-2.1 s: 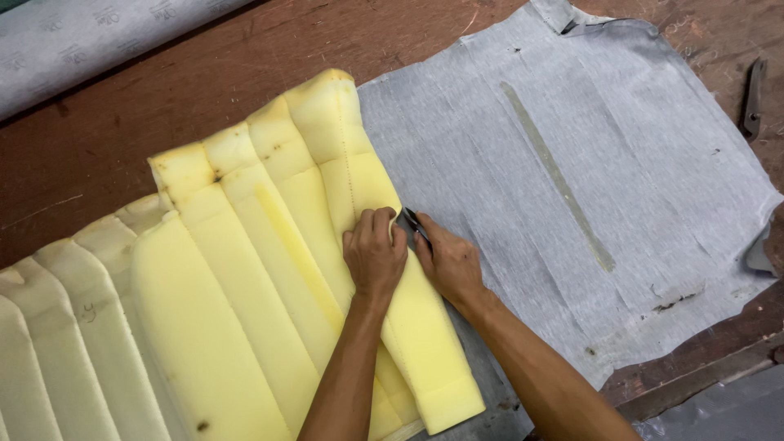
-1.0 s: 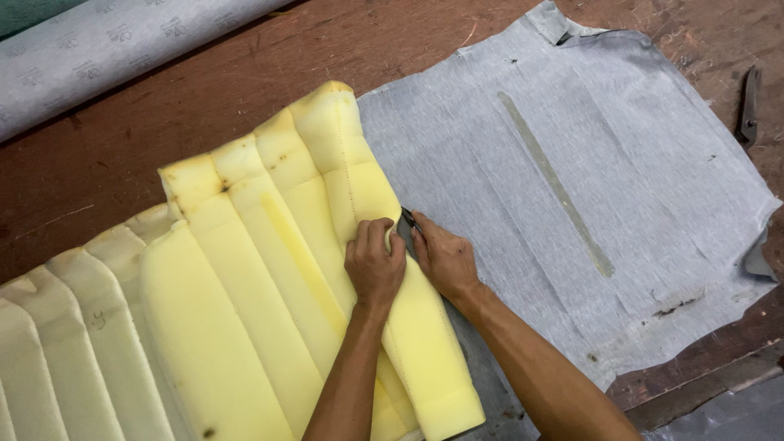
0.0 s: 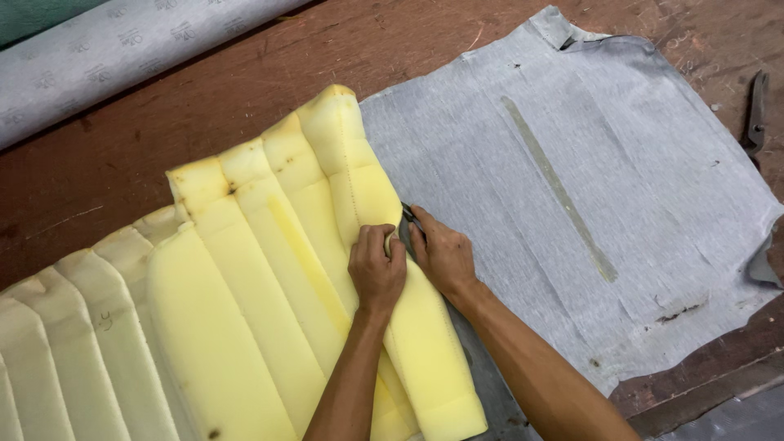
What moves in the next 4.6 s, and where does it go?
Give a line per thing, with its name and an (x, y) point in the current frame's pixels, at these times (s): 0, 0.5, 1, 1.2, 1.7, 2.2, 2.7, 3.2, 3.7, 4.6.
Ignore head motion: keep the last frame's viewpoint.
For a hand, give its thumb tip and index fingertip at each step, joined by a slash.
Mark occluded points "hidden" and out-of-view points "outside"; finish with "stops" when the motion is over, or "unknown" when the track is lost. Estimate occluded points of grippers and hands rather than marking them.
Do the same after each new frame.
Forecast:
yellow stitched foam padding: (301, 288) (294, 294) (305, 308) (307, 313) (296, 309) stops
blue-handled thread snips: (410, 217) (469, 224) (502, 240) (494, 243) (406, 244) (403, 240) (404, 242) (402, 235) stops
left hand: (392, 237)/(390, 230) (386, 245)/(387, 224) (418, 216)/(413, 204) (400, 242)/(395, 218) (383, 248)/(378, 218) (381, 246)/(376, 223) stops
right hand: (411, 227)/(414, 207) (462, 229)/(474, 208) (489, 241)/(509, 226) (481, 246)/(497, 227) (407, 254)/(406, 226) (403, 250)/(405, 228) (405, 252)/(407, 230) (403, 244)/(403, 223) (402, 244)/(403, 221) (402, 239)/(405, 215)

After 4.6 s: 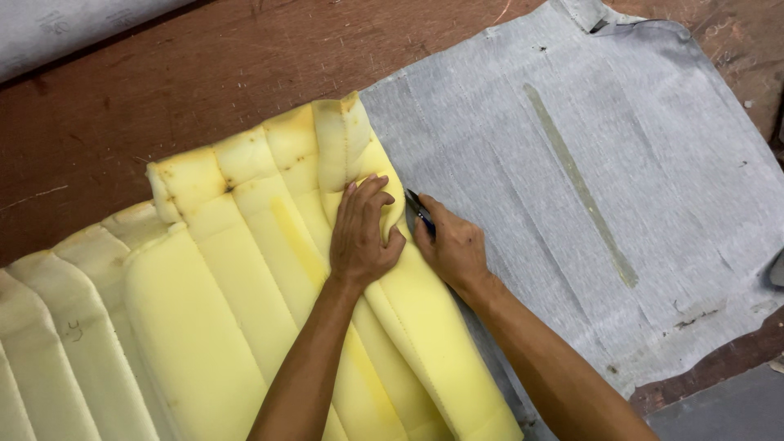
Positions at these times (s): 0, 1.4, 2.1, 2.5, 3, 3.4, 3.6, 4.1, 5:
blue-handled thread snips: (420, 211) (417, 198) (423, 193) (412, 184) (455, 170) (457, 183) (455, 181) (415, 182) (414, 175)
left hand: (391, 226)/(389, 200) (390, 228)/(396, 215) (385, 228)/(396, 215) (387, 228)/(396, 214) (395, 224)/(392, 215) (387, 185)/(390, 152) (380, 187)/(385, 152) (388, 170)/(383, 156) (385, 174)/(381, 156)
right hand: (418, 220)/(423, 194) (412, 203)/(418, 180) (418, 198)/(424, 175) (409, 192)/(414, 167) (443, 176)/(456, 155) (448, 189)/(467, 166) (443, 188)/(458, 164) (413, 192)/(416, 165) (413, 186)/(419, 160)

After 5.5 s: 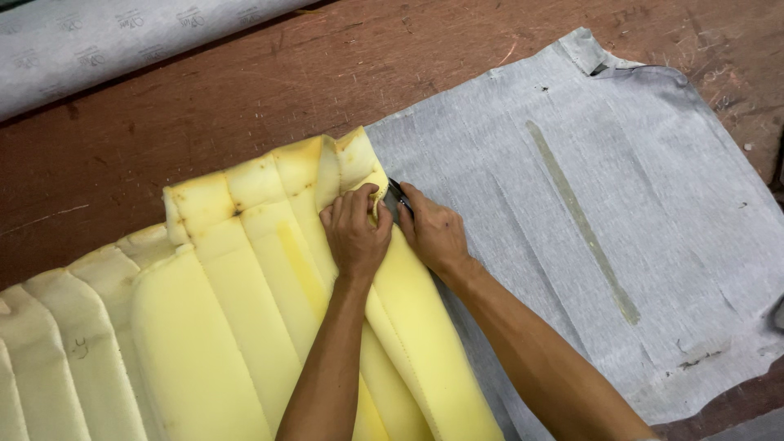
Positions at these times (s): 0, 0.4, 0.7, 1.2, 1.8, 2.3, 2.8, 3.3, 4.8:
yellow stitched foam padding: (298, 311) (305, 310) (300, 314) (283, 324) (272, 306) (273, 288) (272, 294) (275, 293) (278, 294)
blue-handled thread snips: (401, 197) (403, 199) (416, 204) (432, 196) (376, 185) (375, 191) (372, 191) (376, 188) (377, 176)
left hand: (379, 204)/(375, 189) (374, 202)/(371, 186) (386, 208)/(376, 175) (357, 191)/(352, 169) (357, 181)/(348, 178) (355, 181)/(347, 177) stops
right hand: (401, 207)/(405, 184) (403, 207)/(405, 187) (413, 209)/(421, 189) (426, 204)/(437, 187) (370, 192)/(376, 167) (373, 197)/(375, 178) (372, 195)/(373, 182) (371, 195)/(376, 175) (370, 183)/(378, 164)

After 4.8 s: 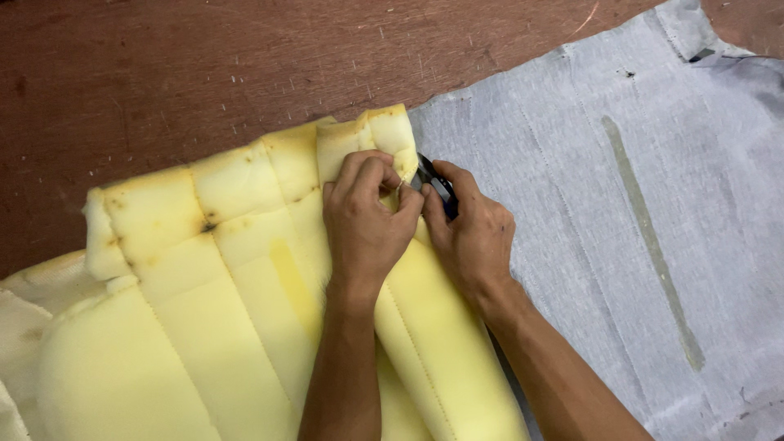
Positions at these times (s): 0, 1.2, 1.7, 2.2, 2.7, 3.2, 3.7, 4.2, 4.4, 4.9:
yellow stitched foam padding: (298, 345) (298, 346) (301, 347) (304, 349) (300, 353) (301, 353) (310, 394) (352, 410) (336, 429) outside
blue-handled thread snips: (437, 184) (431, 176) (444, 181) (435, 170) (454, 176) (445, 193) (521, 399) (583, 411) (580, 429) (602, 412)
left hand: (406, 187)/(392, 185) (394, 190)/(396, 170) (392, 192)/(400, 148) (399, 193)/(401, 146) (409, 180)/(390, 155) (339, 180)/(346, 165) (455, 246)/(452, 195) outside/(536, 393) outside/(487, 430) outside
right hand: (427, 192)/(439, 166) (422, 184)/(434, 162) (432, 186)/(446, 165) (426, 173)/(439, 154) (441, 181)/(458, 161) (431, 206)/(446, 175) (511, 391)/(513, 376) (580, 417)/(571, 404) (566, 423)/(564, 410) (601, 418)/(602, 400)

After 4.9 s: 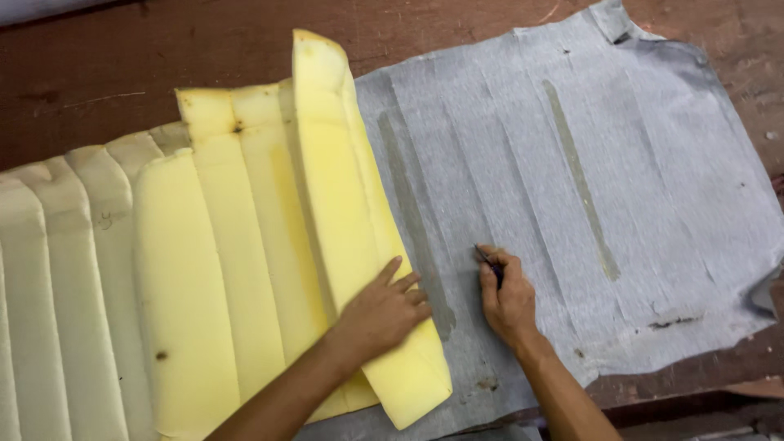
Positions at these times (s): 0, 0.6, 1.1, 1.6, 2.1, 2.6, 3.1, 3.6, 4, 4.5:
yellow stitched foam padding: (279, 224) (232, 251) (225, 242) (225, 240) (233, 240) (231, 241) (234, 258) (211, 258) stops
blue-handled thread snips: (491, 262) (501, 255) (488, 253) (492, 250) (495, 250) (496, 249) (491, 248) (475, 250) (417, 377) (410, 396)
left hand: (413, 313)/(423, 303) (358, 360)/(381, 339) (392, 405)/(393, 355) (390, 381)/(384, 341) (385, 351)/(388, 329) (386, 352)/(392, 333) (385, 354)/(392, 337) (391, 381)/(391, 353) (384, 385)/(396, 367) (380, 386)/(389, 373)
right hand: (489, 265)/(493, 255) (500, 256)/(506, 249) (486, 259)/(490, 244) (489, 252)/(494, 241) (494, 253)/(498, 243) (494, 252)/(499, 241) (490, 252)/(495, 238) (466, 254)/(468, 249) (412, 388)/(418, 358) (408, 424)/(424, 382)

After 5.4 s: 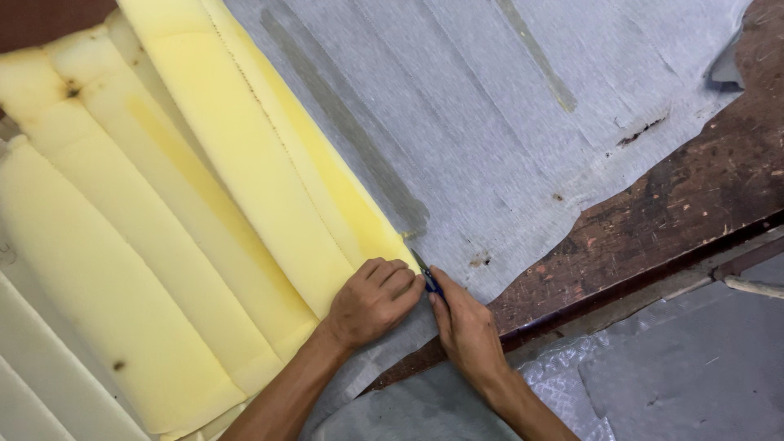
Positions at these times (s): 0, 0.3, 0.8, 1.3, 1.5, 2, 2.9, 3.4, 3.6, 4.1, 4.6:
yellow stitched foam padding: (180, 198) (178, 201) (182, 200) (181, 203) (185, 205) (190, 206) (191, 203) (188, 202) (191, 203) (199, 200) (206, 201)
left hand: (412, 294)/(418, 279) (413, 295)/(419, 280) (418, 295)/(421, 280) (420, 298)/(419, 273) (422, 297)/(422, 272) (412, 298)/(415, 281) (412, 301)/(411, 291) (408, 303)/(408, 295) (406, 300)/(409, 286) stops
right hand: (433, 297)/(435, 268) (438, 314)/(447, 274) (438, 312)/(441, 277) (438, 303)/(434, 261) (435, 304)/(436, 263) (429, 296)/(434, 259) (429, 289)/(434, 260) (427, 289)/(432, 260) (435, 292)/(440, 264) (430, 289)/(435, 258) (423, 276)/(429, 244)

